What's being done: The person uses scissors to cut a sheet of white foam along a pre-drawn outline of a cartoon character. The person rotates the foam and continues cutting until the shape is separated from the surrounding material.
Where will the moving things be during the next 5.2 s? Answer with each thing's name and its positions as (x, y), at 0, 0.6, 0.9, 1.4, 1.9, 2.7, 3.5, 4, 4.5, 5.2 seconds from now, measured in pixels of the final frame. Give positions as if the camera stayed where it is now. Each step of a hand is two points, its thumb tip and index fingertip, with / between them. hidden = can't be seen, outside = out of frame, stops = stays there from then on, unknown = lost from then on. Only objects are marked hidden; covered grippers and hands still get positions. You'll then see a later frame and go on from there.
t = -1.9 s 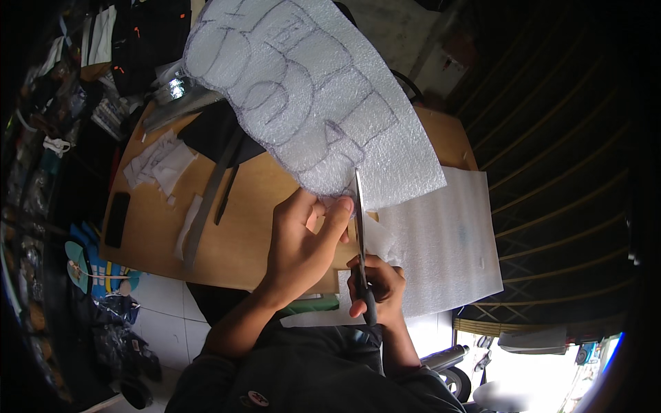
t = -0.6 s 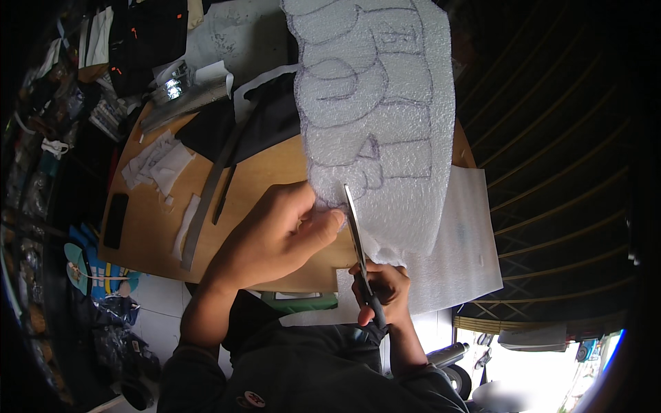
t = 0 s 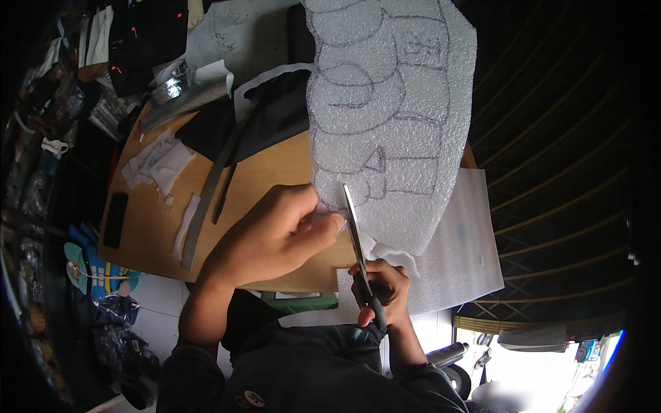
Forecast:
white foam sheet with drawn outline: (384, 108) (364, 102) (388, 117) (389, 116) (372, 112) (370, 112) (305, 147) (302, 155) (300, 154) (301, 142)
black-handled scissors: (360, 258) (360, 255) (361, 261) (362, 260) (369, 262) (363, 257) (380, 262) (378, 261) (377, 260) (378, 267)
left hand: (334, 225)/(314, 229) (340, 221)/(337, 212) (338, 228)/(334, 224) (342, 233)/(337, 231) (352, 234)/(354, 230) (348, 220)/(343, 213) (369, 242)/(369, 250) (371, 239)/(370, 258) (365, 245)/(366, 241) (357, 247)/(353, 224)
right hand: (357, 325)/(356, 271) (356, 322)/(354, 267) (356, 325)/(356, 267) (353, 321)/(358, 268) (362, 326)/(360, 265) (354, 319)/(359, 265) (372, 333)/(361, 276) (365, 330)/(358, 281) (362, 331)/(360, 279) (366, 330)/(372, 286)

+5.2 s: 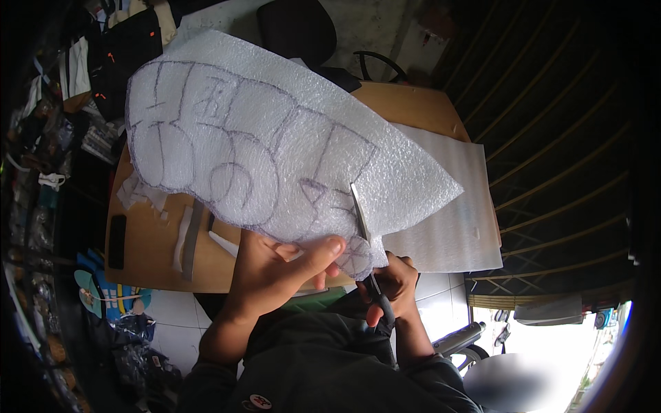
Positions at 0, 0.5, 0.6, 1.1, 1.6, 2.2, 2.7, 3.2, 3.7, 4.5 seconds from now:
white foam sheet with drawn outline: (263, 142) (266, 137) (266, 135) (252, 137) (258, 128) (265, 121) (268, 149) (273, 188) (275, 172) (289, 206)
black-handled scissors: (371, 258) (368, 258) (368, 258) (363, 257) (364, 261) (366, 261) (371, 254) (373, 244) (376, 250) (378, 239)
left hand: (334, 243)/(330, 219) (327, 246)/(320, 215) (325, 246)/(318, 213) (329, 227)/(304, 168) (331, 232)/(315, 180) (332, 234)/(321, 186) (339, 224)/(321, 191) (347, 226)/(339, 214) (345, 228)/(323, 188) (359, 234)/(357, 220)
right hand: (364, 324)/(368, 278) (364, 326)/(362, 272) (366, 326)/(363, 272) (362, 328)/(358, 271) (363, 328)/(361, 268) (370, 327)/(362, 267) (371, 327)/(362, 268) (371, 322)/(361, 284) (375, 322)/(368, 276) (372, 322)/(354, 263)

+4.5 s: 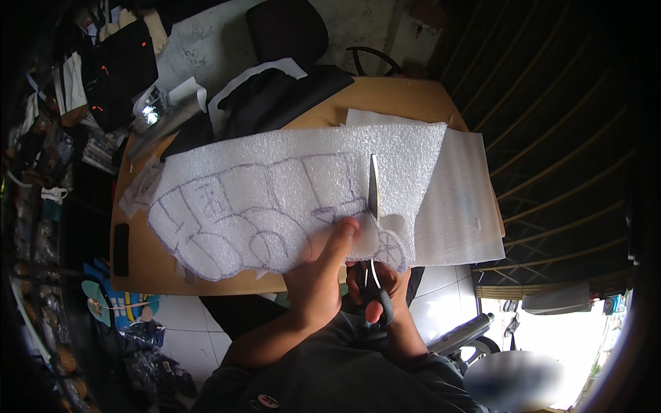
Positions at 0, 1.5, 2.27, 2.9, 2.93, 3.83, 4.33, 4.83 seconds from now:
white foam sheet with drawn outline: (277, 206) (262, 175) (259, 184) (255, 178) (253, 172) (247, 150) (249, 134) (255, 133)
black-handled scissors: (374, 235) (375, 253) (373, 247) (373, 264) (372, 262) (366, 258) stops
left hand: (348, 231)/(347, 217) (329, 232)/(321, 213) (337, 244)/(323, 214) (328, 253)/(316, 227) (327, 252)/(314, 226) (318, 240)/(295, 189) (310, 243)/(283, 183) (311, 245)/(288, 182)
right hand: (369, 320)/(351, 260) (379, 326)/(366, 266) (376, 331)/(359, 276) (373, 335)/(363, 274) (376, 333)/(364, 274) (371, 328)/(363, 273) (385, 334)/(361, 271) (384, 333)/(360, 272)

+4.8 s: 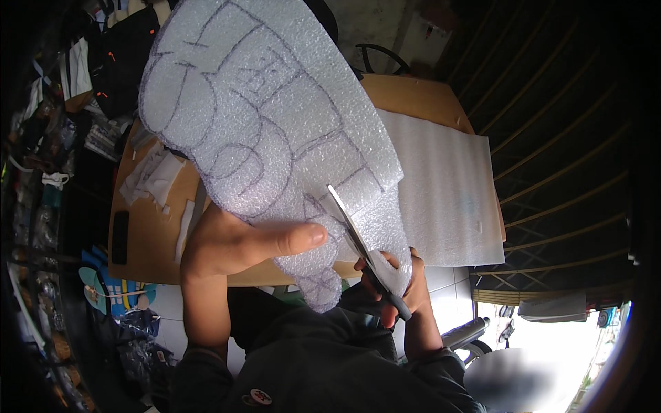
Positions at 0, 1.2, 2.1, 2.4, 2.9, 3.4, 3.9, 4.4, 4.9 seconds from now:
white foam sheet with drawn outline: (266, 121) (283, 192) (298, 203) (291, 214) (300, 222) (303, 228) (303, 231) (274, 198) (282, 217)
black-handled scissors: (368, 256) (374, 236) (385, 227) (384, 225) (386, 222) (390, 220) (383, 218) (352, 199) (338, 203)
left hand: (319, 236)/(296, 172) (346, 236)/(340, 222) (341, 248)/(332, 218) (351, 257)/(348, 229) (366, 258)/(358, 234) (373, 262)/(366, 245) (374, 261)/(368, 252) (326, 209)/(322, 210) (284, 268)/(295, 250)
right hand: (385, 330)/(363, 267) (372, 318)/(361, 255) (384, 325)/(363, 259) (378, 314)/(362, 261) (381, 319)/(365, 259) (382, 315)/(364, 281) (376, 316)/(364, 257) (348, 239)/(342, 221) (327, 227)/(332, 218)

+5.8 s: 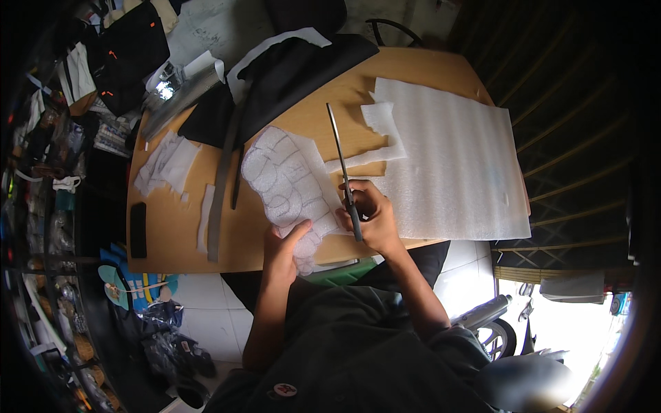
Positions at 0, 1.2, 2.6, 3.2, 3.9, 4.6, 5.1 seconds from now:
white foam sheet with drawn outline: (291, 188) (234, 145) (231, 142) (238, 142) (250, 137) (257, 135) (268, 134)
black-handled scissors: (346, 182) (343, 236) (343, 226) (345, 222) (350, 219) (354, 217) (360, 214)
left hand: (307, 225)/(299, 210) (275, 202)/(254, 180) (275, 196)/(258, 181) (281, 194)/(260, 177) (288, 200)/(267, 177) (294, 205)/(271, 173) (300, 204)/(283, 174)
right hand: (340, 215)/(346, 188) (346, 293)/(341, 243) (347, 289)/(344, 237) (358, 287)/(349, 235) (362, 288)/(351, 232) (361, 289)/(355, 229) (366, 291)/(355, 230)

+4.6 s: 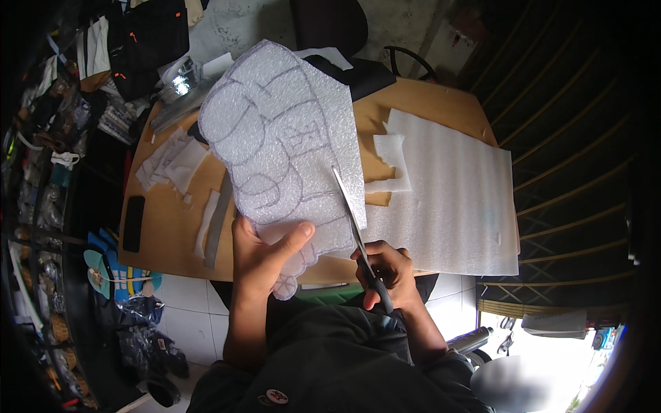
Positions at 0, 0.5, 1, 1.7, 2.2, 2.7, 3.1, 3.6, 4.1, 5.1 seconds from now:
white foam sheet with drawn outline: (282, 153) (295, 155) (298, 155) (303, 159) (315, 168) (315, 170) (303, 187) (308, 209) (305, 212) (311, 198)
black-handled scissors: (360, 244) (366, 241) (372, 244) (377, 247) (389, 244) (389, 239) (378, 242) (387, 234) (386, 233) (389, 257)
left hand: (310, 227)/(288, 192) (319, 228)/(303, 196) (322, 236)/(309, 204) (330, 241)/(319, 206) (341, 250)/(333, 212) (350, 251)/(340, 223) (329, 235)/(316, 210) (351, 253)/(332, 228) (346, 258)/(327, 232) (340, 251)/(330, 229)
right hand: (360, 312)/(359, 255) (366, 314)/(359, 255) (373, 314)/(367, 252) (377, 318)/(368, 253) (395, 317)/(374, 260) (388, 316)/(374, 252) (374, 318)/(369, 251) (381, 327)/(368, 253) (370, 330)/(371, 255) (388, 330)/(382, 257)

